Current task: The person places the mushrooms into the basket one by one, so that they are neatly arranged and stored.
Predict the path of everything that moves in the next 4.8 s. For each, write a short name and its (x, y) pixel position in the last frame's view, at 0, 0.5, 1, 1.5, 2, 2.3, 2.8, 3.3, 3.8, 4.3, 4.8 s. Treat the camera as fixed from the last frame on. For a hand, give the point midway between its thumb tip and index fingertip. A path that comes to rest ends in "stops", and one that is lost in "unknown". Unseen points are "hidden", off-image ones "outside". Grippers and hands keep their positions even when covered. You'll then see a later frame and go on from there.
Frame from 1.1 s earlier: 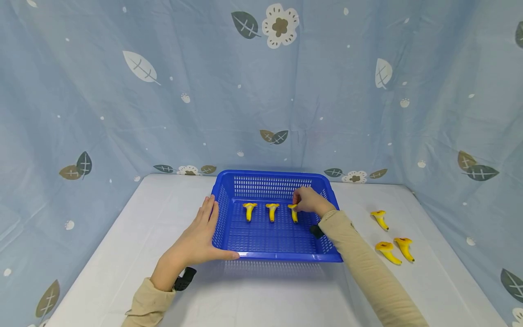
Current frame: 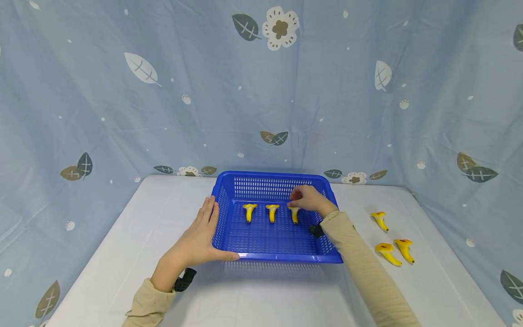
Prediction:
yellow chanterelle mushroom: (387, 253) (387, 253) (387, 253) (387, 253) (387, 253) (387, 253) (387, 253) (385, 256) (385, 255) (382, 248) (376, 236)
right hand: (288, 205) (288, 195) (305, 182) (349, 184) (382, 208) (385, 226) (379, 254) (382, 254) (382, 253) (379, 243) (374, 230)

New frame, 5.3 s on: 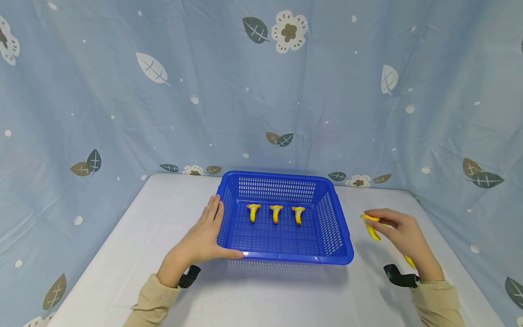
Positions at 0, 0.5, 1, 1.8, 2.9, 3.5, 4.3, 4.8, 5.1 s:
yellow chanterelle mushroom: (370, 225) (356, 211) (335, 195) (286, 187) (253, 213) (254, 223) (249, 231) stops
right hand: (366, 218) (353, 205) (331, 189) (281, 184) (250, 212) (248, 222) (249, 231) stops

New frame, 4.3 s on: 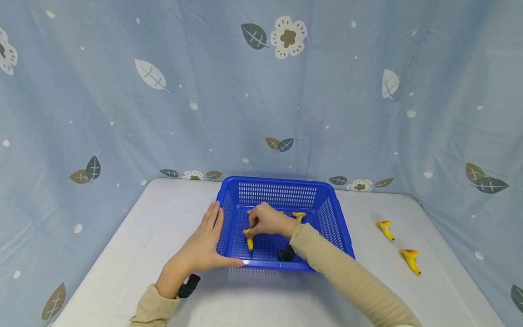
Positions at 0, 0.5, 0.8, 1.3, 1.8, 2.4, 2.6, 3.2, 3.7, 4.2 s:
right hand: (248, 237) (249, 238) (250, 240) (249, 231) (256, 204) (294, 188) (320, 184) (384, 199) (385, 217) (384, 228)

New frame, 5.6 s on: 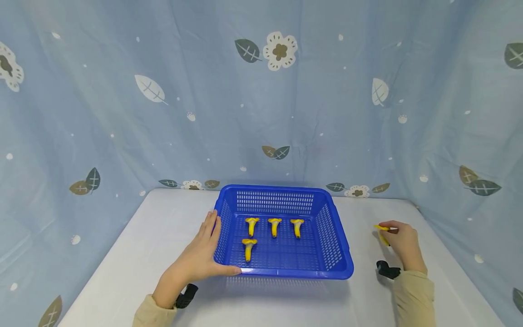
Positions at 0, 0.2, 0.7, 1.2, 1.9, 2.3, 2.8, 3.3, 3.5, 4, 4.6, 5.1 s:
yellow chanterelle mushroom: (382, 233) (381, 229) (376, 217) (365, 207) (335, 192) (302, 193) (278, 208) (272, 226) (272, 233) (272, 244) stops
right hand: (382, 231) (382, 225) (379, 213) (368, 203) (333, 187) (301, 192) (277, 207) (271, 225) (270, 232) (272, 244) (274, 247) (272, 242)

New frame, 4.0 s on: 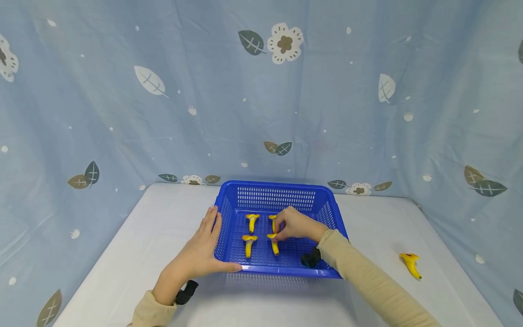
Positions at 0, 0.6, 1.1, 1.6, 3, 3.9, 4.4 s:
right hand: (273, 242) (275, 244) (273, 240) (278, 221) (391, 208) (416, 257) (413, 258)

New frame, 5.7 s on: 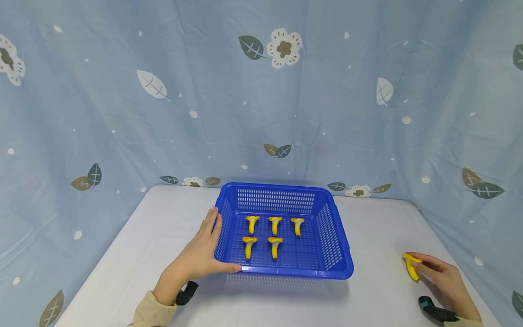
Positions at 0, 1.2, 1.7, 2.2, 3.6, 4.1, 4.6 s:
yellow chanterelle mushroom: (411, 265) (398, 244) (391, 229) (372, 211) (296, 211) (296, 227) (298, 242)
right hand: (410, 260) (397, 237) (390, 221) (371, 204) (294, 209) (295, 225) (299, 240)

